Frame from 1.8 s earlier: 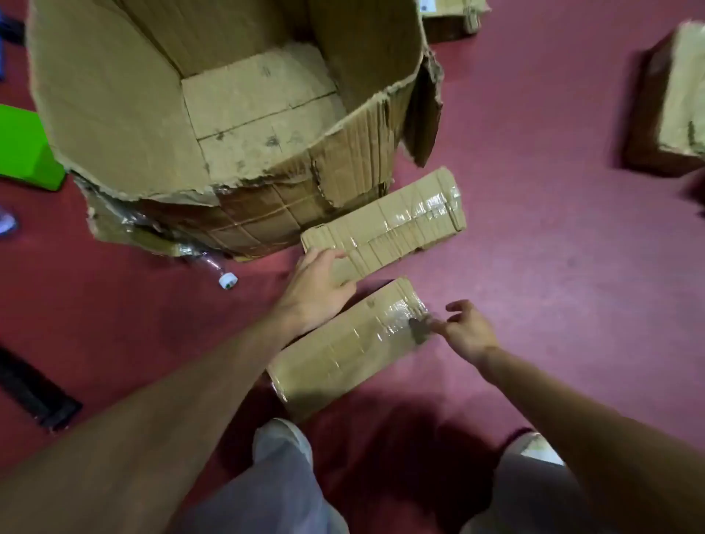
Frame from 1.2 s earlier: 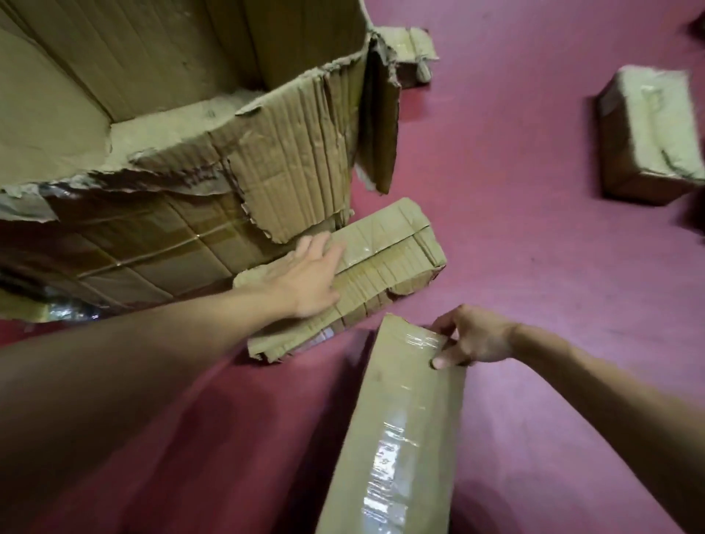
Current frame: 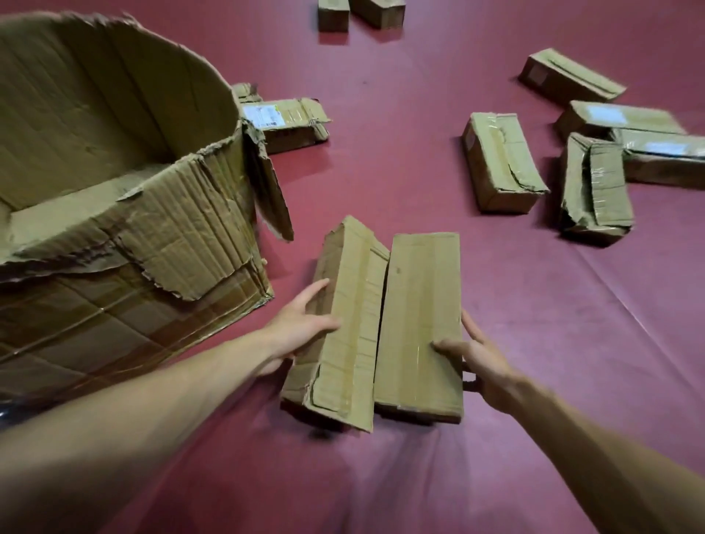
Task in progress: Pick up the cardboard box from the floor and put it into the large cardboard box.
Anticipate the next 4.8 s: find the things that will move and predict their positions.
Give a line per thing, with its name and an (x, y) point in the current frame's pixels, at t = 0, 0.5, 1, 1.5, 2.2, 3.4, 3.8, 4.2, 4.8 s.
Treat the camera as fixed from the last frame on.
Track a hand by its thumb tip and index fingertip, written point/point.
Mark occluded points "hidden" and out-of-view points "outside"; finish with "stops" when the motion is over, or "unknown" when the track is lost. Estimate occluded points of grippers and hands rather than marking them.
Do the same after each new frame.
creased taped cardboard box: (339, 325) (353, 193) outside outside (53, 199) stops
smooth taped cardboard box: (421, 325) (445, 158) outside outside outside hidden hidden hidden hidden
cardboard box with split taped seam: (502, 162) (502, 162) (502, 162) (502, 162) (502, 162) (502, 162) (502, 162) (494, 166) (525, 153)
left hand: (345, 322)/(333, 278) (379, 181)/(338, 183) outside outside outside outside outside (500, 156)/(483, 163) (553, 121)/(519, 134)
right hand: (434, 346)/(444, 307) (452, 176)/(477, 175) outside outside/(43, 51) outside outside (647, 5)/(633, 30) (524, 177)/(527, 180) (567, 149)/(560, 154)

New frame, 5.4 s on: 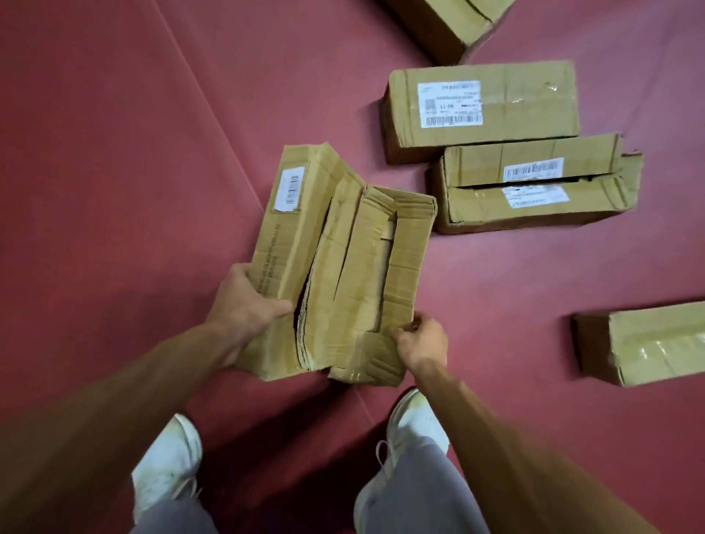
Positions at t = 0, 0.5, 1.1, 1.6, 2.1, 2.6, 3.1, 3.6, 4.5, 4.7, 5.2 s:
cardboard box with split taped seam: (295, 259) (181, 228) outside outside outside outside stops
worn cardboard box with open flaps: (380, 286) (330, 240) outside outside outside outside stops
left hand: (292, 307)/(267, 274) (120, 288)/(45, 246) unknown
right hand: (394, 329)/(401, 318) (312, 241)/(377, 225) unknown

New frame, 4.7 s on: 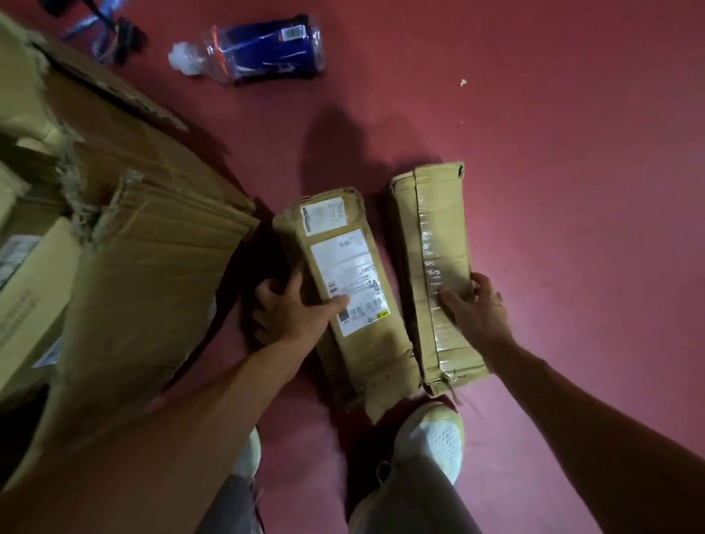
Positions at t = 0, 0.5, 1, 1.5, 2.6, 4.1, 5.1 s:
torn cardboard box with two white labels: (350, 299) (363, 294) (352, 283) (328, 227) hidden hidden hidden
narrow worn taped cardboard box: (438, 277) (434, 287) (418, 292) (456, 282) hidden hidden hidden
left hand: (349, 300)/(309, 263) (365, 314)/(314, 274) (347, 296)/(333, 280) (311, 250)/(284, 238) unknown
right hand: (438, 290)/(461, 278) (441, 308)/(454, 288) (412, 324)/(415, 297) (439, 326)/(484, 303) unknown

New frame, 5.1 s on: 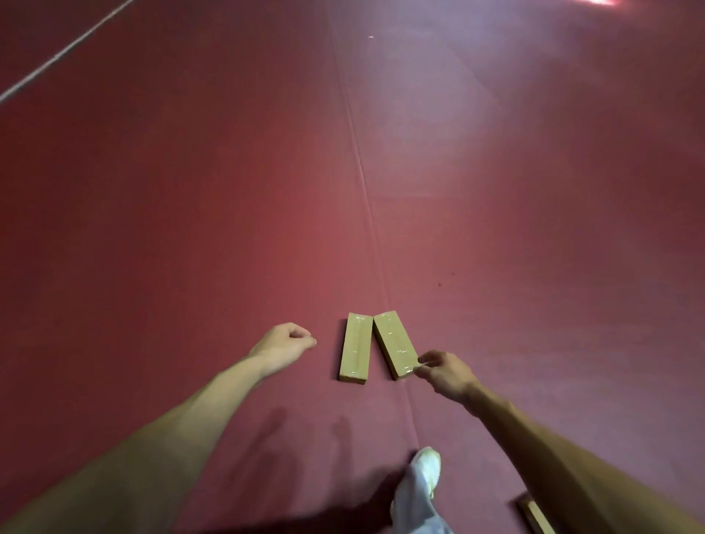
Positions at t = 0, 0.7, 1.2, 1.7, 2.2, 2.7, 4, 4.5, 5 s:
sealed cardboard box with barcode sticker: (356, 348) (356, 348) (360, 345) (357, 349) (321, 300) (326, 325) hidden outside outside
sealed cardboard box with printed side: (395, 344) (395, 344) (393, 341) (387, 350) (367, 315) (383, 318) outside outside outside
left hand: (317, 341)/(315, 341) (359, 328)/(352, 326) (360, 361)/(341, 361) (355, 363)/(346, 361) (330, 312)/(318, 316) (332, 342)/(325, 348) unknown
right hand: (413, 370)/(416, 365) (404, 339)/(409, 338) (396, 351)/(411, 350) (387, 361)/(398, 359) (367, 329)/(377, 324) (392, 350)/(413, 333) outside outside outside

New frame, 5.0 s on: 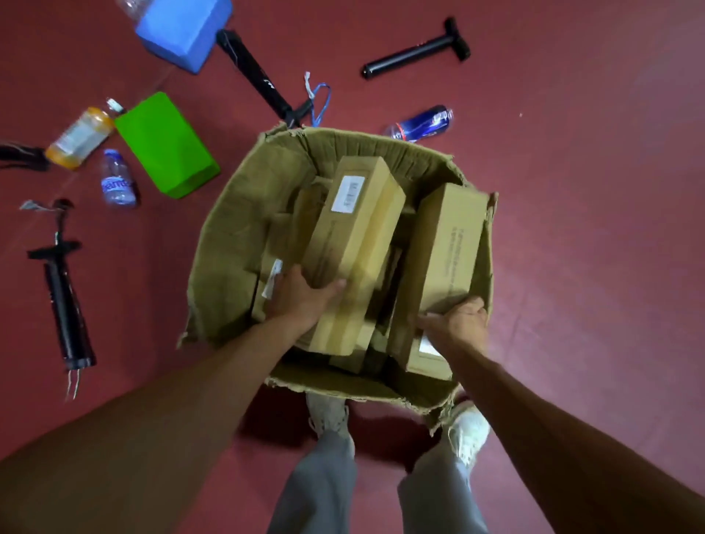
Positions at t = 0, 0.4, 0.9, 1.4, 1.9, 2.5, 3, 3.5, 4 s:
sealed cardboard box with barcode sticker: (350, 253) (347, 268) (353, 261) stops
sealed cardboard box with printed side: (441, 277) (406, 272) stops
left hand: (346, 276)/(302, 266) (331, 288)/(314, 271) outside unknown
right hand: (405, 317)/(455, 303) (408, 355)/(408, 329) outside unknown

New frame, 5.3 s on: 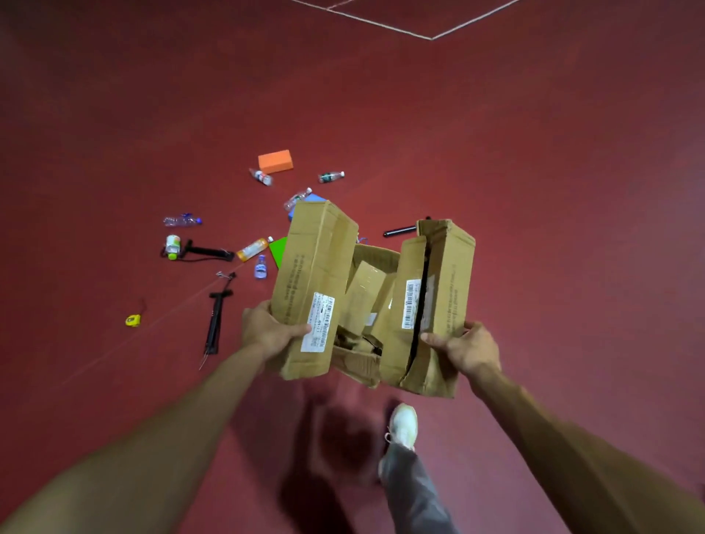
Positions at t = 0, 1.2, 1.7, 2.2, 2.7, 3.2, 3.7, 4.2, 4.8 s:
sealed cardboard box with shipping label: (312, 288) (336, 287) (335, 282) (335, 282) hidden hidden hidden hidden hidden
slit cardboard box with split label: (427, 308) (390, 305) (402, 303) (402, 303) (402, 303) hidden hidden hidden hidden
left hand: (316, 328)/(291, 311) (342, 294)/(337, 287) (372, 280)/(373, 276) (530, 378)/(530, 374) outside outside outside outside outside
right hand: (418, 333)/(448, 331) (373, 309)/(389, 305) (395, 303)/(402, 302) (557, 449)/(560, 440) outside outside outside outside outside

